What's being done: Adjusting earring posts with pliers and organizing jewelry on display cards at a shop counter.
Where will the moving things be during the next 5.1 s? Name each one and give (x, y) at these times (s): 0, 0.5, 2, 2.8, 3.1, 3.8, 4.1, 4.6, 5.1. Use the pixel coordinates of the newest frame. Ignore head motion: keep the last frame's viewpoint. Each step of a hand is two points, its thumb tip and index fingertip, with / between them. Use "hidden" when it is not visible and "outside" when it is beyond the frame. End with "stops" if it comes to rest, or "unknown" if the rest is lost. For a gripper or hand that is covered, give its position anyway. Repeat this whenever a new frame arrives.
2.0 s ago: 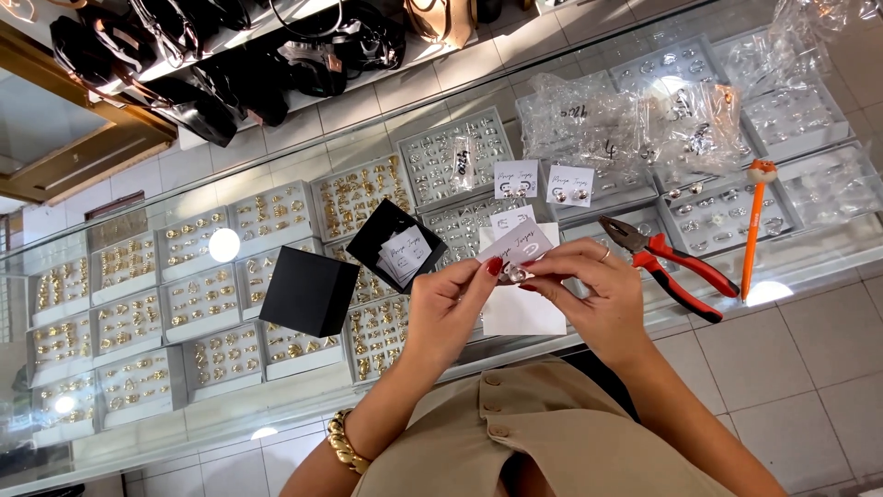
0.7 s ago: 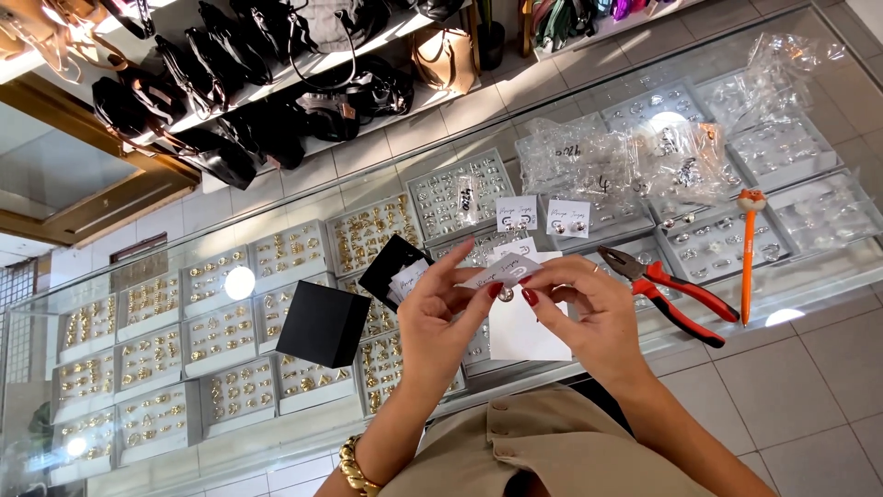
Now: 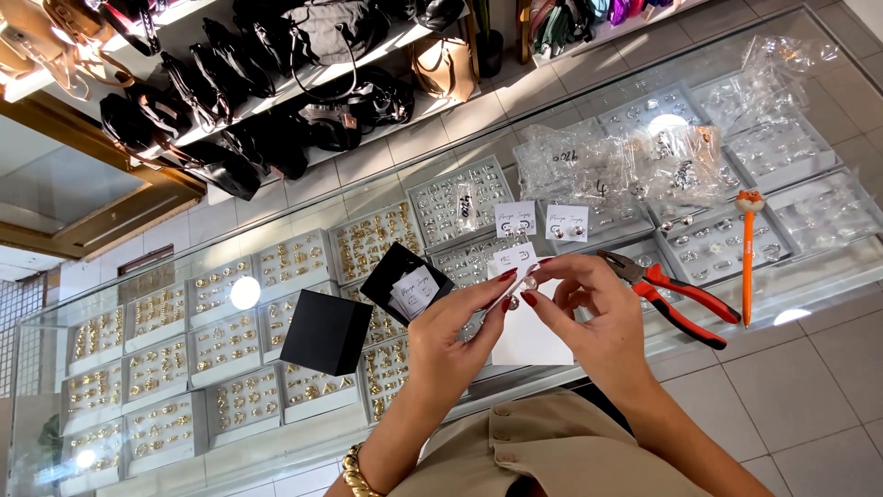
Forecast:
white earring display card: (513, 283) (530, 293) (522, 308) (493, 306) hidden hidden hidden (525, 298) (521, 294)
left hand: (504, 300)/(511, 281) (519, 317)/(535, 307) (539, 321)/(527, 297) (492, 307)/(498, 290) (496, 304)/(501, 300) (497, 303)/(499, 308) (498, 303)/(500, 306) (531, 332)/(516, 287) (530, 339)/(535, 321)
right hand: (529, 292)/(538, 271) (545, 296)/(548, 279) (540, 309)/(537, 317) (512, 307)/(507, 300) (513, 306)/(509, 304) (508, 305)/(509, 310) (509, 306)/(508, 305) (536, 304)/(541, 288) (552, 324)/(573, 320)

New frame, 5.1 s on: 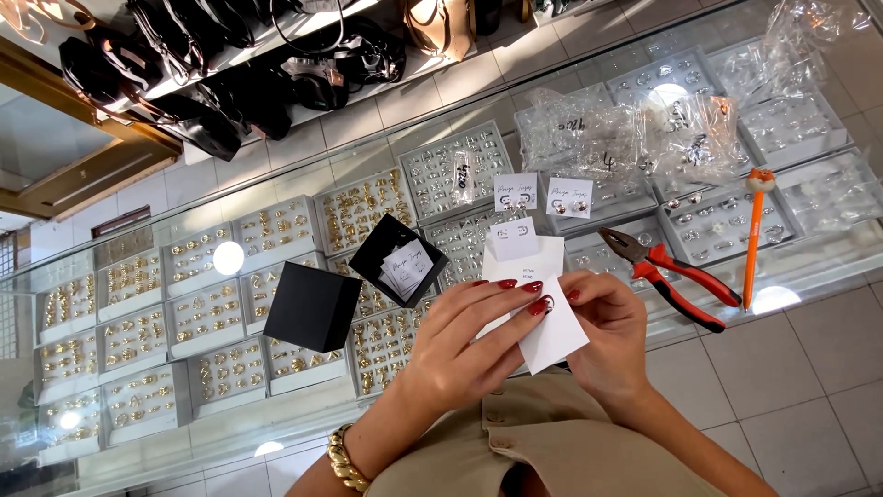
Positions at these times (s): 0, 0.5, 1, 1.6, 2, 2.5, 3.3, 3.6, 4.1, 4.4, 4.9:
white earring display card: (521, 276) (518, 273) (514, 269) (506, 256) (505, 255) (508, 249) (513, 249) (511, 243) (537, 285) (545, 299) (548, 304)
silver ball earring: hidden hidden (511, 299) (496, 275) (498, 270) hidden hidden hidden (539, 311) (550, 326) (552, 333)
silver ball earring: hidden hidden (537, 288) (514, 272) (516, 268) (519, 259) (523, 260) (524, 252) (563, 299) (570, 315) (572, 322)
left hand: (534, 330)/(541, 312) (528, 349)/(543, 320) (503, 283)/(511, 284) (491, 256)/(502, 264) (494, 251)/(508, 243) (501, 242)/(518, 232) (501, 245)/(508, 255) (497, 242)/(510, 251) (520, 297)/(536, 294) (528, 312)/(541, 309) (528, 317)/(542, 314)
right hand: (554, 309)/(577, 305) (559, 320)/(578, 320) (540, 302)/(567, 274) (542, 278)/(540, 265) (538, 281)/(537, 269) (538, 282)/(533, 270) (537, 271)/(536, 273) (576, 258)/(577, 254) (582, 287)/(597, 297) (591, 300)/(606, 311) (597, 307)/(610, 314)

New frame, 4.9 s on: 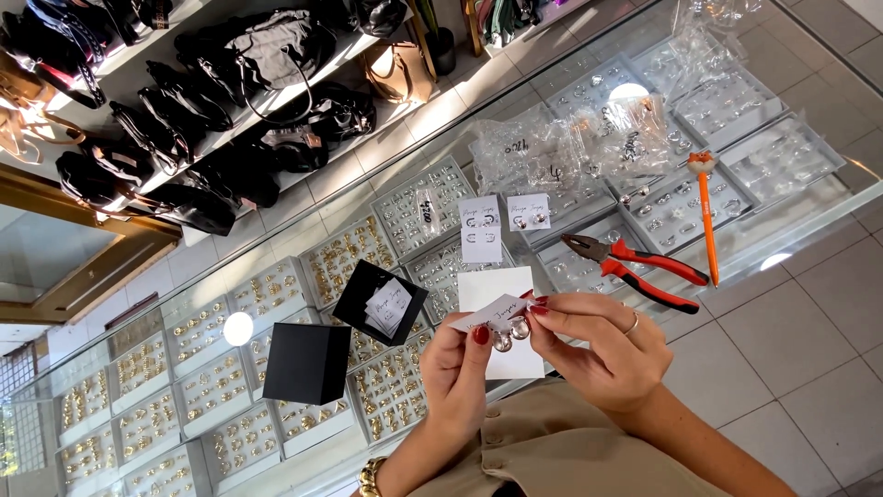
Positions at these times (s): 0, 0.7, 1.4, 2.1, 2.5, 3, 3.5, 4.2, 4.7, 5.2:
white earring display card: (494, 316) (482, 305) (475, 301) (491, 299) (491, 302) (479, 309) (483, 311) (477, 298) (461, 290) (474, 286)
silver ball earring: (502, 342) (482, 329) (473, 332) hidden hidden hidden (484, 346) (480, 330) hidden hidden
silver ball earring: (519, 329) (503, 323) (495, 321) (506, 324) (501, 330) (506, 337) (507, 334) (500, 322) hidden hidden
left hand: (481, 331)/(497, 326) (466, 313)/(485, 314) (461, 305)/(480, 307) (509, 332)/(490, 317) (505, 338)/(487, 324) (512, 345)/(494, 333) (526, 368)/(477, 327) (510, 335)/(486, 311) (476, 306)/(473, 296) (477, 302)/(476, 293)
right hand: (534, 310)/(545, 314) (544, 314)/(532, 296) (525, 316)/(511, 300) (532, 329)/(549, 311) (532, 340)/(547, 329) (528, 337)/(527, 328) (531, 329)/(524, 321) (522, 320)/(515, 307) (502, 303)/(491, 294) (504, 301)/(495, 296)

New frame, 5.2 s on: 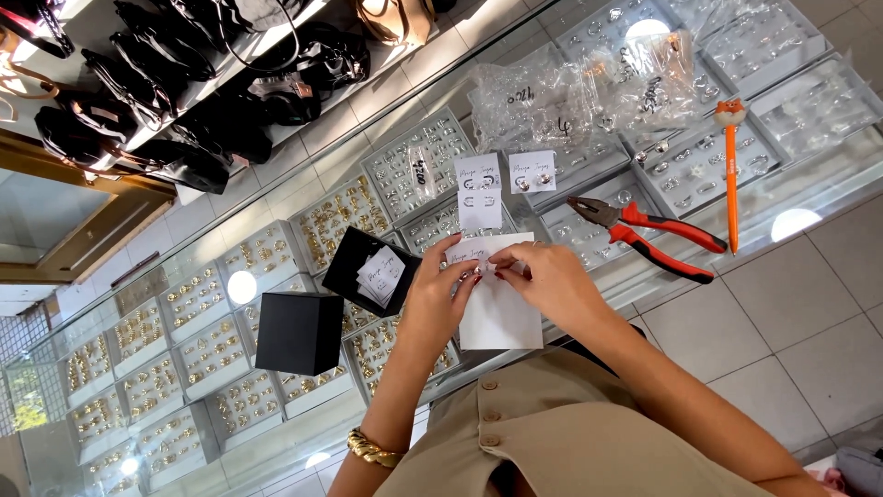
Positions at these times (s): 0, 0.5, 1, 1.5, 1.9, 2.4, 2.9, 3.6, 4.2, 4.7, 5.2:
white earring display card: (472, 255) (473, 253) (476, 247) (475, 247) (474, 248) (475, 254) (518, 224) (524, 191) stops
white earring display card: (382, 272) (382, 272) (382, 272) (382, 272) (382, 272) (382, 272) (382, 272) (382, 272) (382, 272) (383, 275) (426, 264)
silver ball earring: hidden hidden hidden hidden hidden hidden (501, 235) (514, 201) stops
silver ball earring: hidden hidden hidden hidden hidden hidden (519, 241) (531, 200) stops
silver stud earring: hidden hidden hidden hidden hidden hidden hidden hidden (636, 159) (571, 215) (495, 281)
left hand: (475, 273)/(474, 263) (481, 269)/(480, 258) (482, 269)/(483, 263) (480, 269)/(481, 265) (480, 270)/(480, 265) (483, 282)/(481, 270) (493, 291)/(473, 268) (510, 334)/(499, 300) (484, 325)/(481, 294) (373, 281)/(361, 274) (405, 283)/(411, 273)
right hand: (504, 271)/(495, 266) (496, 270)/(489, 268) (496, 271)/(488, 265) (499, 270)/(488, 270) (501, 270)/(489, 269) (502, 258)/(495, 258) (547, 225)/(538, 225) (545, 184)/(555, 175) (641, 163)/(632, 148) (498, 280)/(497, 277) (507, 284)/(495, 267)

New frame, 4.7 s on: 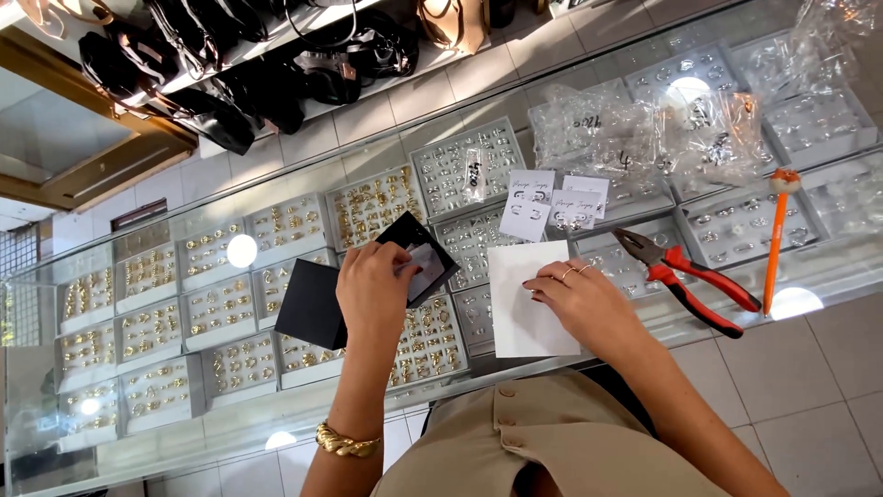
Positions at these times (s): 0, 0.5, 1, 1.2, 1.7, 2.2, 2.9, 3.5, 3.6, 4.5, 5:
white earring display card: (421, 265) (485, 261) (533, 289) (532, 292) (528, 288) (531, 273) (548, 249) hidden hidden hidden (477, 322)
red and black pliers: (673, 272) (673, 272) (673, 272) (673, 272) (673, 272) (673, 272) (673, 272) (673, 272) (673, 272) (668, 264) (694, 281)
silver stud earring: (621, 244) (540, 292) (535, 306) (530, 308) hidden hidden (541, 262) hidden hidden (524, 279) (504, 287)
silver stud earring: hidden (549, 300) hidden hidden hidden hidden hidden hidden hidden (516, 315) (516, 315)
left hand: (411, 268)/(402, 259) (463, 275)/(474, 266) (536, 310)/(536, 303) (537, 305)/(527, 305) (528, 297)/(521, 308) (537, 291)/(528, 285) (545, 267)/(550, 253) (536, 262)/(548, 260) (534, 266)/(546, 262) (532, 296)/(526, 274) (507, 306)/(499, 286)
right hand: (534, 292)/(533, 289) (554, 297)/(543, 279) (545, 312)/(538, 292) (541, 312)/(534, 296) (536, 305)/(529, 296) (537, 289)/(534, 275) (557, 263)/(542, 253) (552, 270)/(538, 270) (552, 272)/(537, 271) (617, 275)/(641, 254) (688, 319)/(703, 277)

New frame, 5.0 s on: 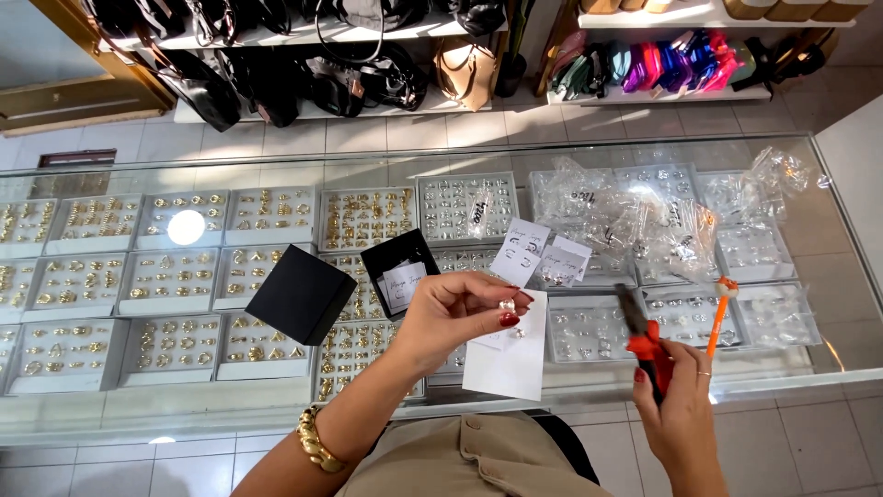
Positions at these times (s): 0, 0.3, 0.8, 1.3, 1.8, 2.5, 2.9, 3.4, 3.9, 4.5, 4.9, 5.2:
red and black pliers: (646, 348) (641, 348) (589, 380) (593, 390) (641, 326) (613, 325) (601, 333) (587, 333) (587, 341) (589, 345) (609, 331) (612, 326)
silver stud earring: (508, 305) (492, 313) (493, 337) (515, 353) (510, 310) (506, 274) stops
silver stud earring: (520, 333) (520, 333) (520, 333) (520, 333) (520, 333) (530, 322) (522, 287) (521, 288) (528, 298) (532, 302) (513, 279) (494, 274)
left hand: (510, 320)/(509, 301) (494, 324)/(497, 305) (496, 357)/(489, 335) (498, 362)/(496, 351) (492, 304)/(491, 302) (527, 332)/(526, 322) (509, 300)/(498, 289) (494, 290)/(505, 284) (502, 317)/(512, 300) (508, 313)/(513, 303) (490, 285)/(496, 282) (469, 275)/(468, 272)
right hand: (641, 376)/(658, 343) (627, 376)/(637, 364) (579, 401)/(601, 400) (601, 418)/(637, 421) (634, 352)/(648, 360) (612, 357)/(624, 371) (606, 364)/(614, 361) (584, 360)/(603, 358) (584, 363)/(608, 362) (586, 368)/(616, 383) (607, 359)/(626, 359) (614, 349)/(619, 336)

